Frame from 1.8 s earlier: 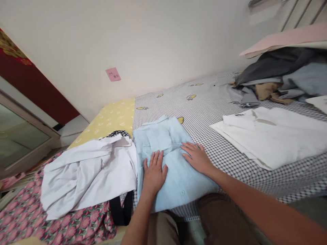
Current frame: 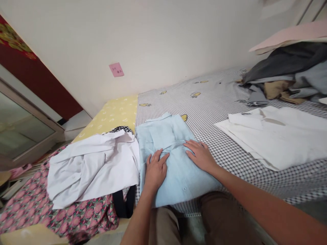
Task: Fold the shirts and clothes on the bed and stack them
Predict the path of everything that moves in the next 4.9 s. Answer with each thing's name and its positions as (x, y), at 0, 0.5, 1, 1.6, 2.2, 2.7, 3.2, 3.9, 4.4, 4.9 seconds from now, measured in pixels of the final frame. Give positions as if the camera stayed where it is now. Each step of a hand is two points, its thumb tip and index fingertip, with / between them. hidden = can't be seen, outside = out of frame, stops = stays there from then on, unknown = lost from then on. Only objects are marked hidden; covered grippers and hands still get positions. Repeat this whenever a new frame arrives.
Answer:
light blue collared shirt: (174, 159) (174, 159) (174, 159) (174, 159) (173, 158) (178, 159) (183, 194) (172, 164) (168, 163) (171, 161)
left hand: (161, 163)/(168, 155) (162, 164)/(167, 154) (143, 176)/(152, 161) (133, 200)/(144, 181) (140, 191)/(149, 174) (142, 194)/(147, 176) (122, 230)/(135, 219) (136, 141)/(146, 148) (139, 142)/(145, 150) (135, 142)/(128, 137)
right hand: (187, 150)/(182, 145) (187, 151)/(181, 146) (215, 149)/(205, 137) (218, 183)/(201, 164) (210, 176)/(197, 163) (229, 184)/(214, 173) (260, 192)/(235, 181) (183, 136)/(183, 137) (181, 148)/(176, 137) (177, 160)/(172, 151)

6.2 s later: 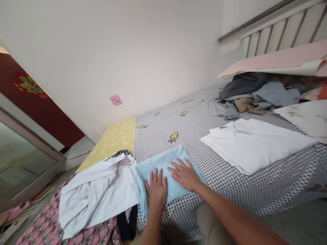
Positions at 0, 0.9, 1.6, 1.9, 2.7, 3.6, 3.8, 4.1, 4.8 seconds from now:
left hand: (163, 178)/(162, 170) (163, 179)/(162, 170) (163, 178)/(161, 169) (163, 178)/(161, 170) (164, 179)/(161, 170) (164, 179)/(162, 171) (165, 179)/(162, 171) (158, 178)/(157, 173) (144, 187)/(142, 178)
right hand: (171, 174)/(167, 168) (163, 165)/(161, 158) (170, 170)/(166, 163) (184, 170)/(180, 162) stops

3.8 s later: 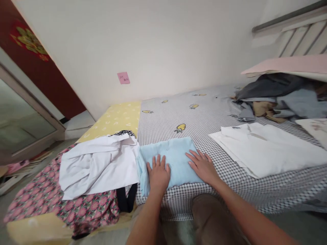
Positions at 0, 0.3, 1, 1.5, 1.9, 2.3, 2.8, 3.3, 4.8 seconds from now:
left hand: (167, 165)/(165, 157) (161, 163)/(160, 158) (145, 168)/(143, 159) stops

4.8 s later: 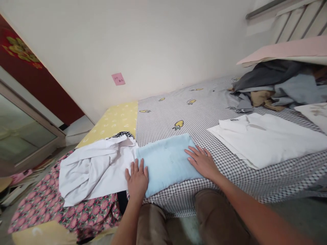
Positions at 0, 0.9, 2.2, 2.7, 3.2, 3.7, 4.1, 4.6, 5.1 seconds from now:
light blue collared shirt: (168, 163) (169, 165) (173, 135) (189, 155) (192, 155) (190, 159) (193, 157) (190, 160) (190, 160)
right hand: (189, 158)/(185, 150) (179, 182)/(163, 168) (180, 140)/(177, 136) (203, 173)/(199, 167) (217, 158)/(216, 156) (232, 168)/(233, 171) (203, 149)/(200, 138) (193, 155)/(191, 145) (194, 158)/(190, 148)

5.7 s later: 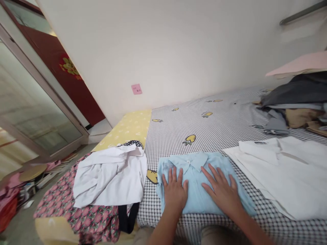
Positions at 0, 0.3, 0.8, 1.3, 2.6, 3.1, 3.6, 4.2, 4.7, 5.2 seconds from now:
left hand: (186, 180)/(182, 169) (188, 180)/(182, 169) (174, 172)/(171, 165) (150, 171)/(152, 166) (168, 176)/(169, 180) (169, 176)/(168, 184) (168, 179)/(169, 181) (172, 177)/(171, 174) stops
right hand: (204, 182)/(201, 169) (201, 176)/(198, 165) stops

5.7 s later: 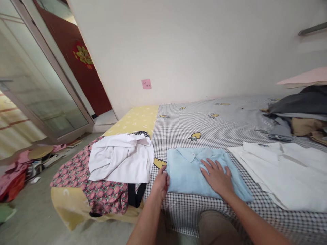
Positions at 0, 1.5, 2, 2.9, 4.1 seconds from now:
light blue collared shirt: (203, 173) (201, 166) stops
left hand: (168, 171)/(166, 167) (180, 165)/(177, 156) (179, 162)/(175, 154) (178, 158)/(173, 152) (177, 159)/(174, 154)
right hand: (203, 168)/(202, 161) (200, 165)/(200, 158) (202, 165)/(201, 157) (230, 171)/(225, 162) (229, 163)/(224, 165)

